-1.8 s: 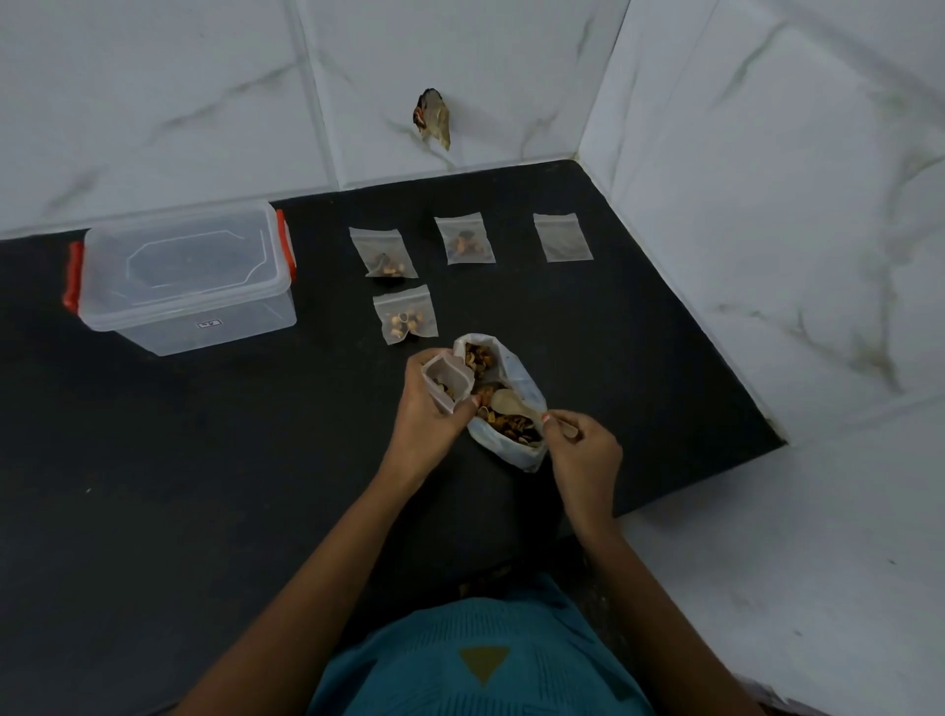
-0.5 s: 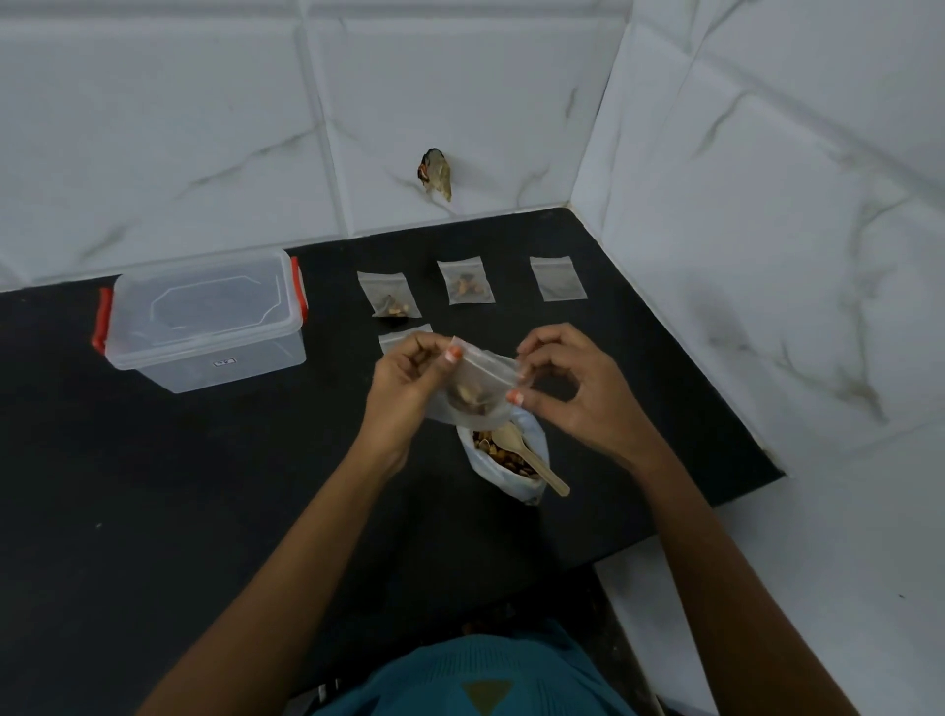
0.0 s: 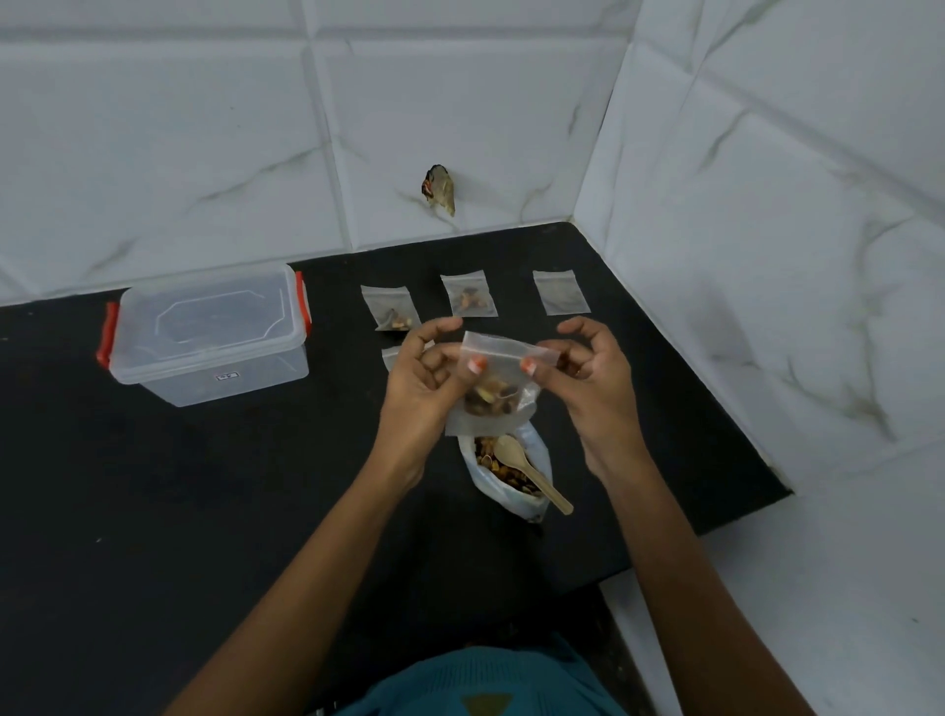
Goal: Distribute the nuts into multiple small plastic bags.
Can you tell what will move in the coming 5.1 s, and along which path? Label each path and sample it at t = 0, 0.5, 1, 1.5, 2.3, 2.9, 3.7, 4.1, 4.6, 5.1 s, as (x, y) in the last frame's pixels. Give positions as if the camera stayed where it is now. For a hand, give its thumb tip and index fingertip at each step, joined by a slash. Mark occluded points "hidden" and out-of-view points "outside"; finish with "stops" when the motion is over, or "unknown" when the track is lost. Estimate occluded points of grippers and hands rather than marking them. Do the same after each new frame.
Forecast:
small clear zip bag with nuts: (498, 385) (486, 384) (486, 386) (502, 383) (494, 378) (496, 354) stops
left hand: (479, 360)/(471, 325) (484, 357)/(490, 346) (487, 364)/(494, 347) (482, 364)/(489, 346) (461, 352)/(477, 348) (483, 329)/(485, 326) (481, 353)/(462, 329) (496, 312)/(486, 296) (539, 287)/(527, 279) (539, 280)/(535, 275)
right hand: (521, 360)/(554, 321) (517, 366)/(514, 345) (518, 368)/(513, 350) (514, 365)/(515, 353) (515, 353)/(508, 344) (509, 338)/(505, 326) (494, 337)/(501, 322) (520, 313)/(526, 307) (564, 289)/(576, 283) (566, 289)/(574, 285)

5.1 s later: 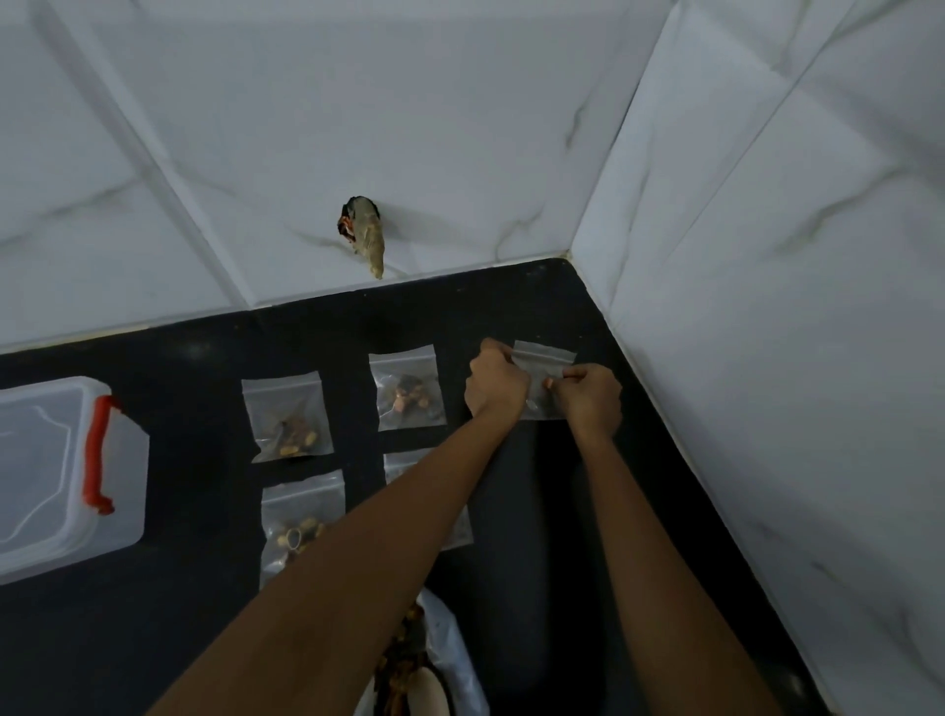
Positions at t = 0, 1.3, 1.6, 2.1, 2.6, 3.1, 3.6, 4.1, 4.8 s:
small clear zip bag: (540, 381) outside outside outside outside outside outside outside outside
left hand: (511, 367)/(507, 353) outside outside outside outside outside outside outside outside
right hand: (551, 378)/(563, 369) outside outside outside outside outside outside outside outside

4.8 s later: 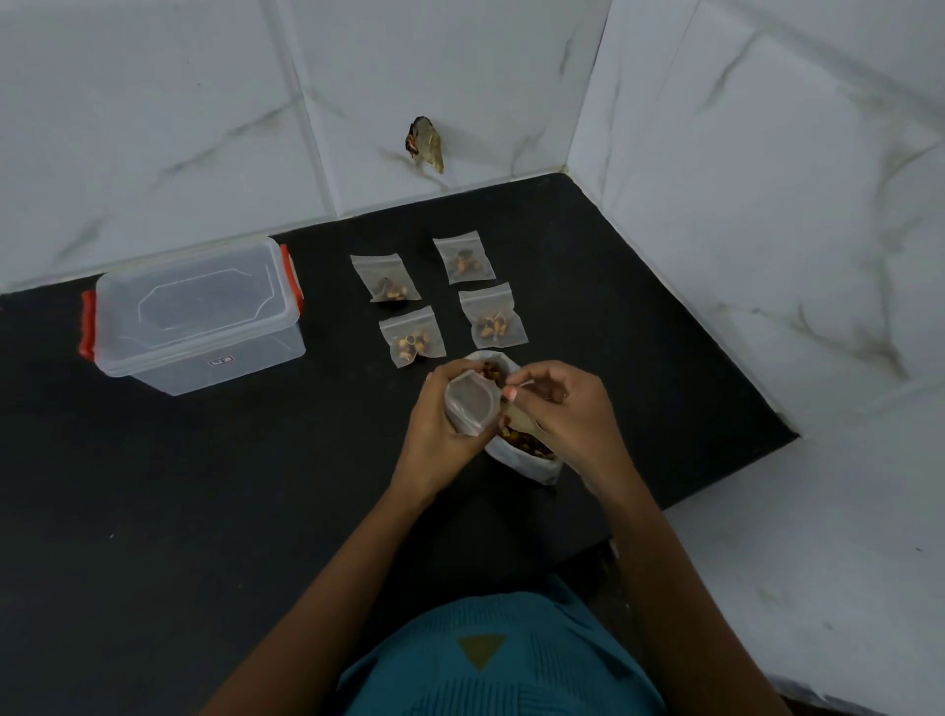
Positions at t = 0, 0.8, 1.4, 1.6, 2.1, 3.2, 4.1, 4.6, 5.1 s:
small clear zip bag: (472, 403) (455, 426) (460, 424) (464, 426) (462, 426) (465, 397) stops
wooden spoon: (529, 427) (543, 413) (538, 404) (535, 407) (539, 402) (547, 375) (504, 387) (518, 381) (509, 398)
left hand: (511, 416)/(483, 364) (485, 434)/(465, 396) (488, 433)/(470, 396) (494, 435)/(478, 401) (490, 435)/(475, 400) (501, 417)/(471, 363) (512, 405)/(476, 362) (500, 411)/(469, 361) (503, 412)/(473, 366)
right hand: (507, 390)/(505, 381) (554, 415)/(552, 403) (547, 394)/(542, 392) (548, 399)/(542, 402) (552, 395)/(544, 402) (567, 365)/(556, 365) (507, 393)/(500, 380) (531, 381)/(527, 372) (513, 414)/(504, 394)

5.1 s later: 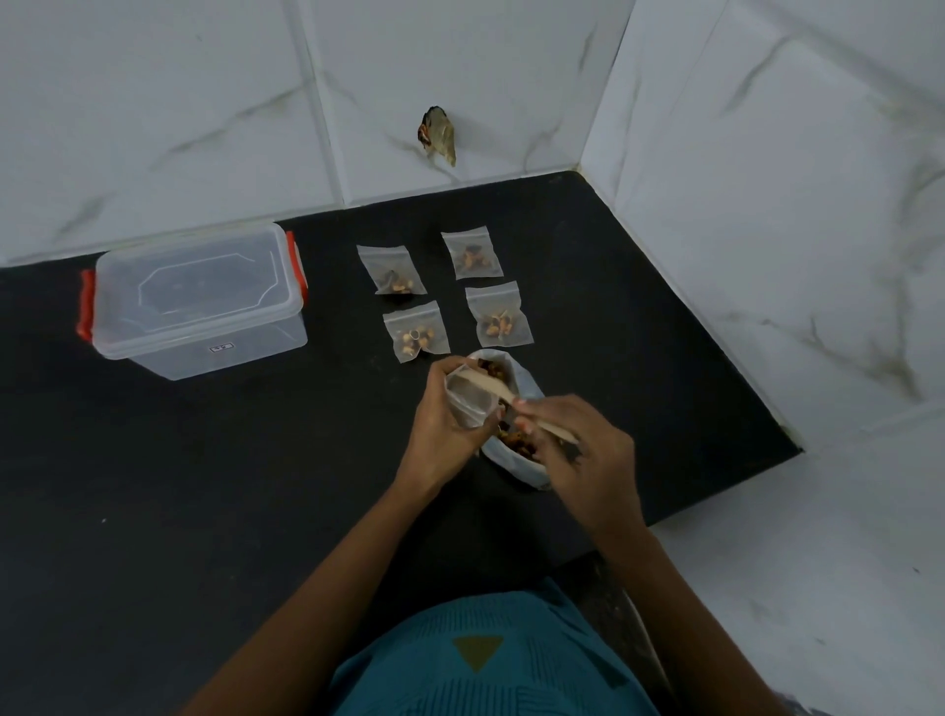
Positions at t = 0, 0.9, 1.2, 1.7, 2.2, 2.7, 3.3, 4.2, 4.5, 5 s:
small clear zip bag: (470, 399) (454, 397) stops
wooden spoon: (517, 403) (568, 375) (538, 385) (522, 381) (526, 383) (533, 385) (540, 386) (532, 388) (539, 391) (541, 392)
left hand: (506, 413)/(477, 365) (485, 408)/(457, 361) (477, 422)/(459, 371) (482, 419)/(461, 375) stops
right hand: (518, 417)/(510, 397) (591, 375)/(581, 367) (550, 380)/(544, 375) (532, 377)/(524, 376) (539, 377)/(528, 383) (551, 377)/(543, 384) (556, 379)/(548, 380) (541, 378)/(533, 386) (556, 384)/(546, 388) (553, 384)/(543, 388)

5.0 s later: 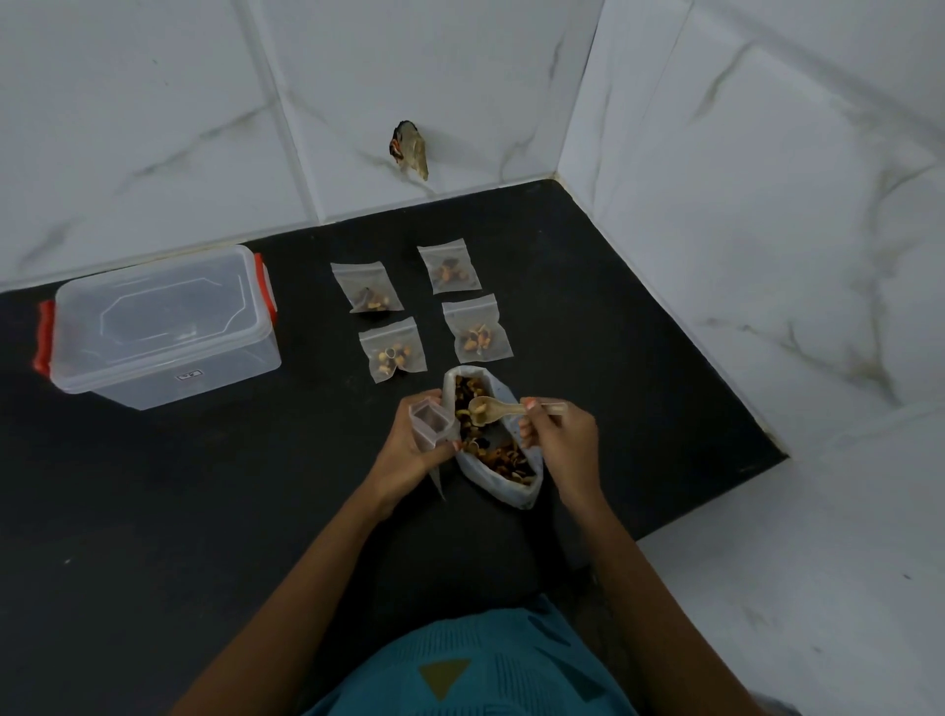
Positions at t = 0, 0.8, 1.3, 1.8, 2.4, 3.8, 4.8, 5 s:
small clear zip bag: (431, 424) (436, 426) (439, 428) (446, 417) (443, 402) (431, 455) (439, 456) (439, 455)
wooden spoon: (518, 409) (511, 424) (525, 419) (531, 389) (475, 421) (524, 438) stops
left hand: (462, 439)/(442, 390) (462, 440)/(449, 389) (465, 445)/(448, 390) (478, 435)/(451, 383) (483, 427)/(453, 373) (459, 470)/(438, 421) (465, 469)/(449, 419) (466, 471)/(447, 420)
right hand: (530, 400)/(521, 405) (526, 416)/(516, 421) (543, 413)/(532, 415) (556, 380)/(542, 379) (480, 429)/(467, 411) (533, 433)/(527, 427) (524, 428)/(516, 439) (529, 428)/(519, 437)

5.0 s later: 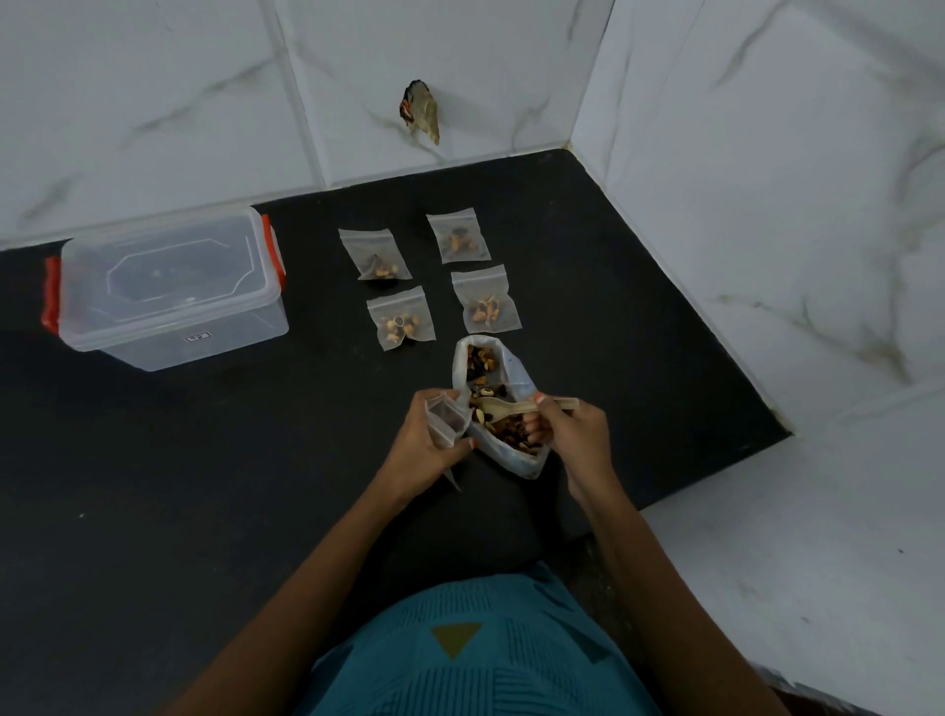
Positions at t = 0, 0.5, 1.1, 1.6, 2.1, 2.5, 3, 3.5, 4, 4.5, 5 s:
small clear zip bag: (447, 422) (448, 423) (451, 409) (471, 380) (471, 372) (471, 362) stops
wooden spoon: (526, 407) (537, 404) (554, 392) (538, 367) (512, 377) (509, 384) (516, 374) (500, 385) (538, 362) (502, 388) (503, 386)
left hand: (474, 438)/(457, 387) (473, 439)/(455, 388) (481, 430)/(458, 377) (503, 402)/(473, 346) (514, 390)/(478, 339) (507, 383)/(472, 331) (507, 375)/(470, 324) (505, 376)/(471, 329) (502, 372)/(468, 324) (499, 381)/(468, 326) (497, 382)/(468, 327)
right hand: (538, 398)/(527, 407) (553, 396)/(543, 398) (574, 386)/(562, 385) (556, 358)/(541, 356) (511, 383)/(509, 359) (510, 394)/(501, 368) (523, 387)/(516, 367) (514, 403)/(507, 371) (552, 376)/(545, 354) (530, 399)/(516, 381) (533, 405)/(510, 381)

